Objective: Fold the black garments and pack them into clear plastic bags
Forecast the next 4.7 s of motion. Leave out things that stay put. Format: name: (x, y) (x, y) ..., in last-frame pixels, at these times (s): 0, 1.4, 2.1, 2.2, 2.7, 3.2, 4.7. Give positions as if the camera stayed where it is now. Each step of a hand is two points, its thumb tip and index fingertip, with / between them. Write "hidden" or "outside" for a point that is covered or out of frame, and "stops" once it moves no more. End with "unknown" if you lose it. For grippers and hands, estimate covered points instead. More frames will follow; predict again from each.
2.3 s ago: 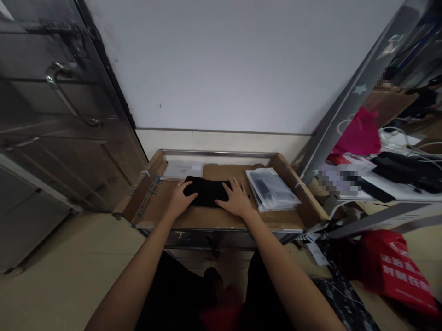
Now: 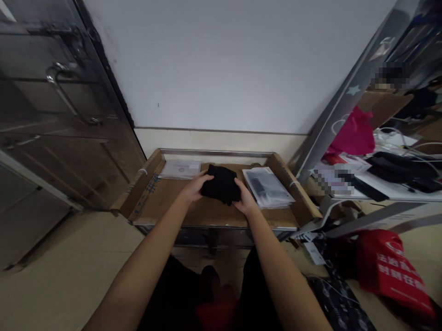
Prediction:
black garment: (221, 185) (218, 194) (222, 185) (222, 186) (224, 184) (218, 188) (210, 180)
clear plastic bag with logo: (180, 169) (207, 171) (207, 174) (208, 174) (211, 174) (213, 174) (205, 174)
left hand: (214, 177)/(216, 174) (202, 180)/(204, 181) (210, 180)/(209, 182) (211, 180)/(210, 182) (215, 181)/(212, 184) (215, 182)/(213, 184) (202, 184)/(206, 181)
right hand: (233, 179)/(224, 180) (224, 192)/(223, 180) (227, 181)/(224, 178) (226, 181)/(223, 178) (229, 177)/(224, 176) (213, 184)/(212, 179) (225, 185)/(226, 172)

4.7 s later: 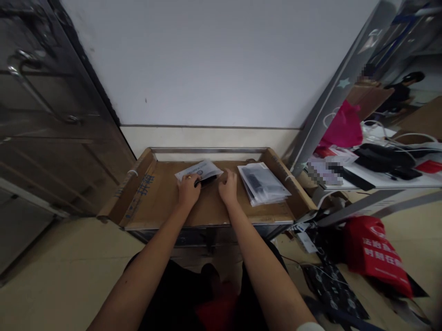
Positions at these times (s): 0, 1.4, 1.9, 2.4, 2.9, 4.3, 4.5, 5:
clear plastic bag with logo: (200, 172) (209, 175) (210, 176) (212, 177) (217, 177) (204, 176) (203, 176) (205, 182)
left hand: (198, 183)/(201, 180) (194, 182)/(197, 182) (196, 185)/(200, 182) (193, 185)/(200, 181) (201, 183)/(206, 182) (181, 180)/(184, 180) (182, 181)/(184, 181) (198, 189)/(205, 183)
right hand: (221, 183)/(222, 169) (219, 184)/(222, 179) (224, 185)/(222, 188) (227, 185)/(226, 183) (208, 189)/(205, 185) (225, 187)/(221, 187) (227, 188)/(223, 188) (229, 193)/(221, 189)

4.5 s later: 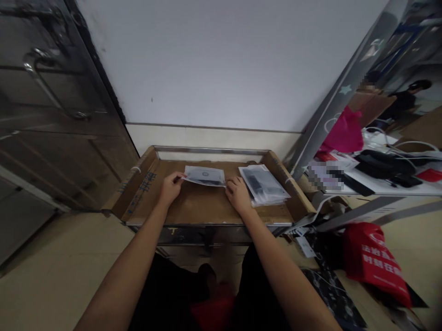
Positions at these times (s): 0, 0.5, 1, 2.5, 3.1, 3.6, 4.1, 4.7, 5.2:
clear plastic bag with logo: (204, 176) (206, 181) (206, 187) (205, 187) (208, 187) (208, 180) (207, 184) (262, 177) (263, 179)
left hand: (183, 179)/(185, 179) (199, 188)/(206, 182) (195, 193)/(204, 188) (190, 181)/(193, 173) (192, 182)/(192, 183) (190, 173)/(189, 175) (185, 172)/(188, 174) (180, 173)/(183, 173) (186, 176)/(185, 175)
right hand: (228, 188)/(223, 188) (229, 193)/(222, 189) (213, 184)/(213, 176) (218, 185)/(221, 176) (221, 185)/(226, 178) (228, 178)/(234, 173) (218, 189)/(216, 184) (260, 184)/(264, 177) unknown

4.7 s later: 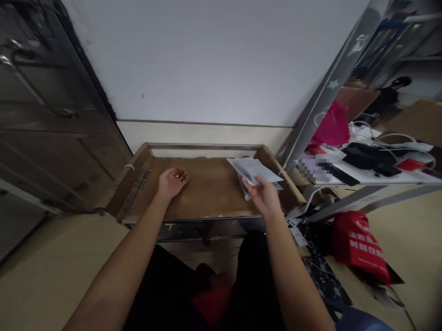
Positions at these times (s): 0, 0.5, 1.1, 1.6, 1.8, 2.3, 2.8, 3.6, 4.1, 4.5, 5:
clear plastic bag with logo: (255, 171) (256, 173) (257, 175) (257, 175) (257, 175) (257, 175) (259, 174) (204, 170) (205, 169) (207, 168) (200, 172)
left hand: (174, 170)/(177, 169) (180, 173)/(180, 171) (199, 184)/(201, 177) (197, 183)/(198, 177) (196, 184)/(198, 178) (208, 177)/(210, 175) (245, 173)/(246, 171) (199, 172)/(197, 171) (212, 182)/(207, 177) (207, 177)/(201, 171) (183, 169)/(177, 165)

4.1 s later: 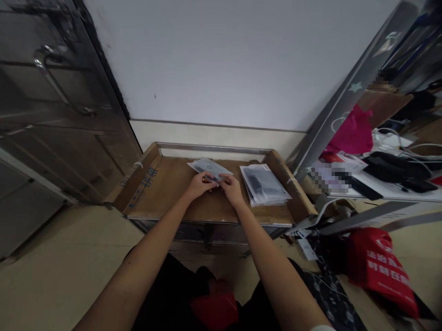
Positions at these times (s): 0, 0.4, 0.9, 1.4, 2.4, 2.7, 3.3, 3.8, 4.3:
black garment: hidden hidden hidden (210, 177) (213, 189) (211, 187) (209, 192) (218, 186) (218, 185)
clear plastic bag with logo: (211, 171) (213, 171) (206, 173) (211, 170) (208, 172) (208, 169) (208, 170) (193, 165) (177, 164)
left hand: (217, 185)/(213, 179) (213, 180)/(207, 173) (189, 170)/(184, 166) (196, 178)/(198, 175) (204, 187)/(205, 190) (201, 187)/(205, 176) (203, 179)/(207, 178) (188, 175)/(190, 170) (182, 175)/(184, 170)
right hand: (220, 182)/(219, 176) (221, 183)/(221, 176) (223, 184)/(226, 174) (227, 174)/(228, 171) (228, 177)/(223, 173) (225, 176)/(223, 172) (218, 189)/(221, 167) (230, 186)/(223, 177) (229, 184)/(225, 176)

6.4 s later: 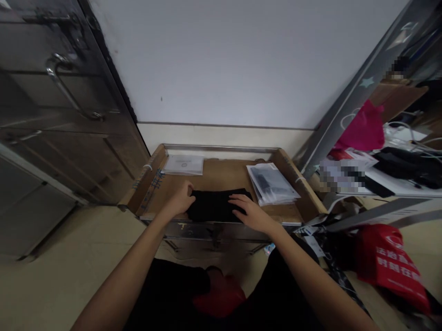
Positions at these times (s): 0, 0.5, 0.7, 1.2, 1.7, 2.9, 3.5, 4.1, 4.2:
black garment: (218, 205) (222, 207) (224, 209) (224, 210) (221, 207) (211, 198) (214, 200) stops
left hand: (192, 197)/(195, 190) (193, 208)/(201, 203) (200, 203)/(201, 203) (202, 197)/(200, 204) (201, 185)/(202, 188) (165, 194)/(159, 186) (208, 189)/(208, 178) stops
right hand: (235, 211)/(226, 202) (252, 221)/(238, 207) (264, 226)/(247, 213) (261, 215)/(256, 217) (258, 203)/(252, 204) (223, 189)/(229, 176) (227, 183)/(237, 174) (255, 196)/(254, 188) (267, 197)/(267, 191)

